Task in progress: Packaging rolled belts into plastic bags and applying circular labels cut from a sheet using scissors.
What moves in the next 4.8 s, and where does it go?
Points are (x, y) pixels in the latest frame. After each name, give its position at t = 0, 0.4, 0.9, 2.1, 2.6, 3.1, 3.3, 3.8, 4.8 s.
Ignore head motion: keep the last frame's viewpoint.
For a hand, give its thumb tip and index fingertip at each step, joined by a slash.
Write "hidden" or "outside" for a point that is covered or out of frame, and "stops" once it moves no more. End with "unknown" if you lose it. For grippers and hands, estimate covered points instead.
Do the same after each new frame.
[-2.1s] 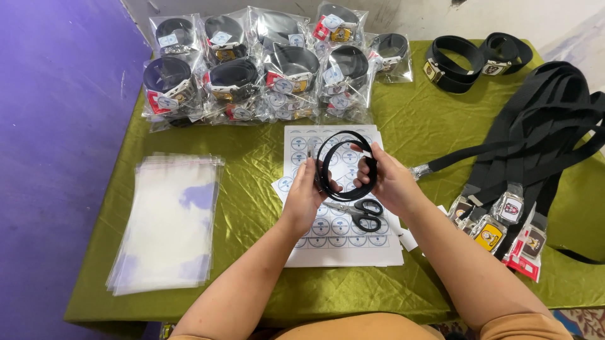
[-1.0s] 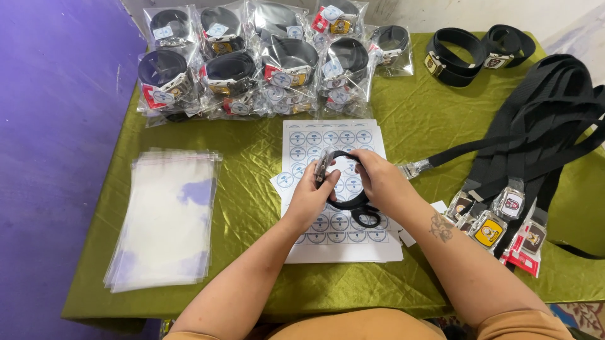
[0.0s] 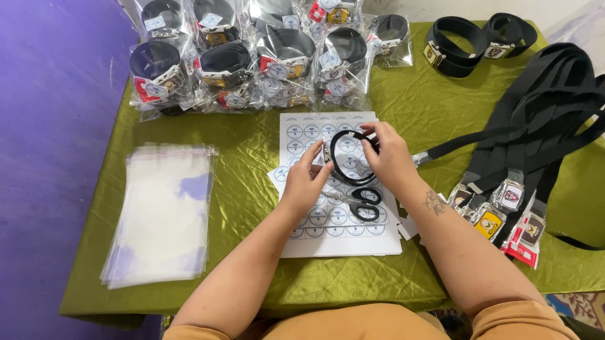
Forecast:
rolled black belt with metal buckle: (353, 158) (357, 153) (362, 146) stops
clear plastic bag: hidden hidden hidden (162, 213) (186, 164) (284, 162) (274, 159) (272, 161) (282, 160)
left hand: (331, 165)/(321, 141) (329, 168)/(326, 142) (326, 169)/(325, 143) (201, 158)/(193, 159) (221, 130)/(220, 133) (339, 188)/(335, 186) (328, 185)/(323, 185) (340, 186)/(322, 173) (323, 178)/(320, 167)
right hand: (365, 140)/(362, 127) (344, 166)/(348, 151) (362, 165)/(362, 161) (357, 172)/(359, 157) (357, 169)/(359, 157) (354, 168)/(356, 158) (349, 172)/(354, 157) (350, 174)/(354, 155) (331, 175)/(327, 165)

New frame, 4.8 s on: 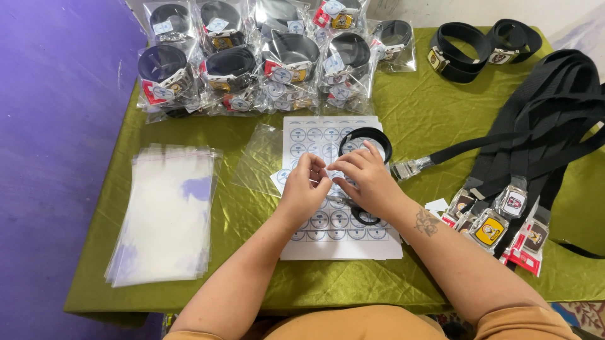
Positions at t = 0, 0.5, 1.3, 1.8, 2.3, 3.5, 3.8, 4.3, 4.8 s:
left hand: (325, 181)/(323, 170) (321, 176)/(324, 170) (334, 182)/(327, 183) (324, 183)/(325, 171) (315, 171)/(323, 154) (313, 172)/(327, 154) stops
right hand: (333, 179)/(329, 169) (334, 178)/(331, 165) (339, 174)/(329, 168) (339, 175)/(338, 173) (339, 177)/(339, 175) (352, 182)/(346, 144) (343, 186)/(357, 135) (358, 186)/(364, 128) (358, 190)/(364, 138)

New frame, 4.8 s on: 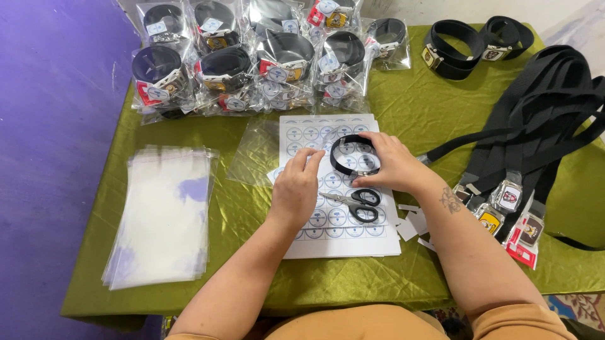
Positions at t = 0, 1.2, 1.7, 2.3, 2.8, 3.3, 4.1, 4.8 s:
rolled black belt with metal buckle: (356, 157) (367, 158) (370, 157) (362, 162) (340, 158) (341, 149) (337, 133) (322, 145)
clear plastic bag: (283, 154) (282, 156) (282, 155) (283, 155) (285, 153) (296, 149) (306, 138) (316, 151)
left hand: (307, 173)/(319, 153) (317, 178)/(324, 154) (320, 184)/(322, 153) (328, 184)/(331, 153) (328, 183)/(344, 154) (317, 175)/(319, 139) (284, 157)/(290, 152) (314, 156)/(318, 160)
right hand: (355, 188)/(360, 136) (390, 177)/(386, 166) (389, 181)/(389, 168) (371, 185)/(378, 174) (351, 181)/(353, 171) (350, 174)/(353, 164) (346, 164)/(350, 151) (335, 174)/(334, 153)

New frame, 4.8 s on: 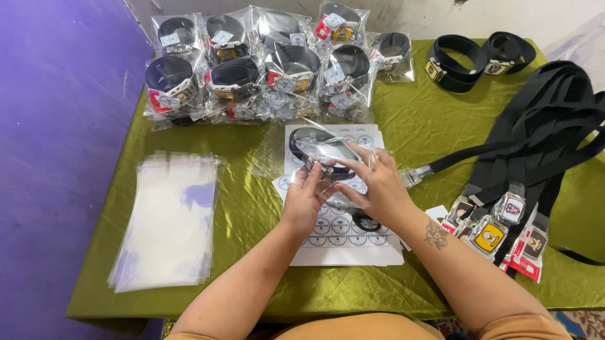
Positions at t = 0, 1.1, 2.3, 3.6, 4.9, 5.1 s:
rolled black belt with metal buckle: (326, 154) (318, 153) (314, 149) (333, 146) (332, 142) (326, 149)
clear plastic bag: (320, 160) (316, 161) (322, 161) (341, 164) stops
left hand: (317, 164)/(322, 168) (322, 168)/(318, 149) (323, 169)/(315, 146) (339, 182)/(323, 150) (302, 159)/(315, 141) (306, 157)/(317, 144)

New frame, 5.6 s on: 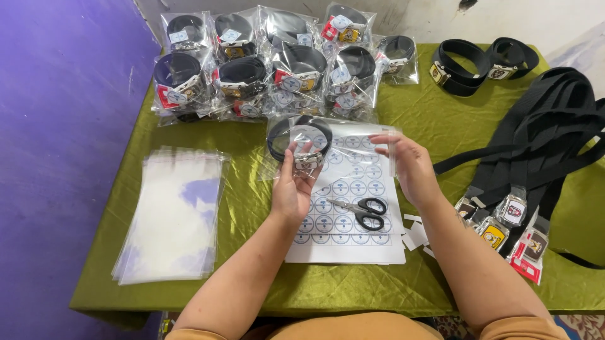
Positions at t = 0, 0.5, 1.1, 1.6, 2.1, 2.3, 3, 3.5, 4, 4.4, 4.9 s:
rolled black belt with metal buckle: (300, 143) (312, 144) (347, 144) stops
clear plastic bag: (328, 149) (341, 147) (376, 139) stops
black-handled scissors: (360, 212) (360, 212) (360, 212) (362, 211) (358, 209) (349, 187) (410, 139) (406, 142) (340, 210) (339, 196) (344, 194)
paper strip of circular labels: (316, 181) (316, 181) (316, 181) (316, 181) (313, 175) (310, 145) (338, 161) (313, 155) (298, 145) (291, 143) (305, 149)
left hand: (287, 153)/(295, 144) (295, 154)/(298, 149) (309, 187)/(294, 167) (307, 191)/(282, 172) (284, 170)/(282, 156) (276, 145)/(276, 131) (274, 154)/(288, 135) (314, 167)/(320, 169) (302, 165)/(310, 169) (308, 170)/(310, 171) (318, 177)/(313, 168)
right hand: (390, 143)/(370, 143) (388, 138)/(385, 140) (395, 149)/(399, 145) (369, 221)/(373, 211) (369, 218)/(371, 208) (359, 195)/(358, 181) (381, 152)/(390, 146) (377, 152)/(384, 148) (335, 228)/(333, 225) (341, 221)/(332, 223) (348, 219)/(335, 217)

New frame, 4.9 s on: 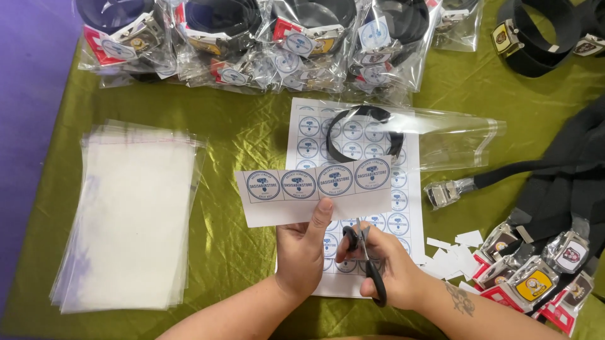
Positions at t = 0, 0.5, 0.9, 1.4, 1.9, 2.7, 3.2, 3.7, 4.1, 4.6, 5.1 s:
black-handled scissors: (367, 260) (369, 253) (368, 252) (364, 247) (363, 243) (366, 241) (366, 240) (369, 240) stops
paper strip of circular labels: (315, 190) (321, 197) (322, 199) (317, 197) (316, 198) (323, 200) (323, 200) (328, 203) (332, 205) stops
left hand: (326, 203)/(318, 183) (334, 210)/(331, 190) (335, 211)/(329, 190) (334, 210)/(327, 186) (333, 209)/(328, 188) (339, 211)/(338, 193) (339, 212)/(339, 195) (342, 214)/(344, 198) (344, 214)/(350, 212) (345, 215)/(346, 234) (349, 216)/(344, 253)
right hand: (366, 287)/(342, 250) (369, 279)/(345, 245) (367, 278)/(346, 248) (357, 265)/(349, 255) (353, 261)/(353, 258) (359, 258)/(354, 254) (358, 256)/(354, 256) (363, 257)/(355, 254) (364, 255)/(359, 257) (362, 253)/(361, 257) (363, 251)/(365, 257)

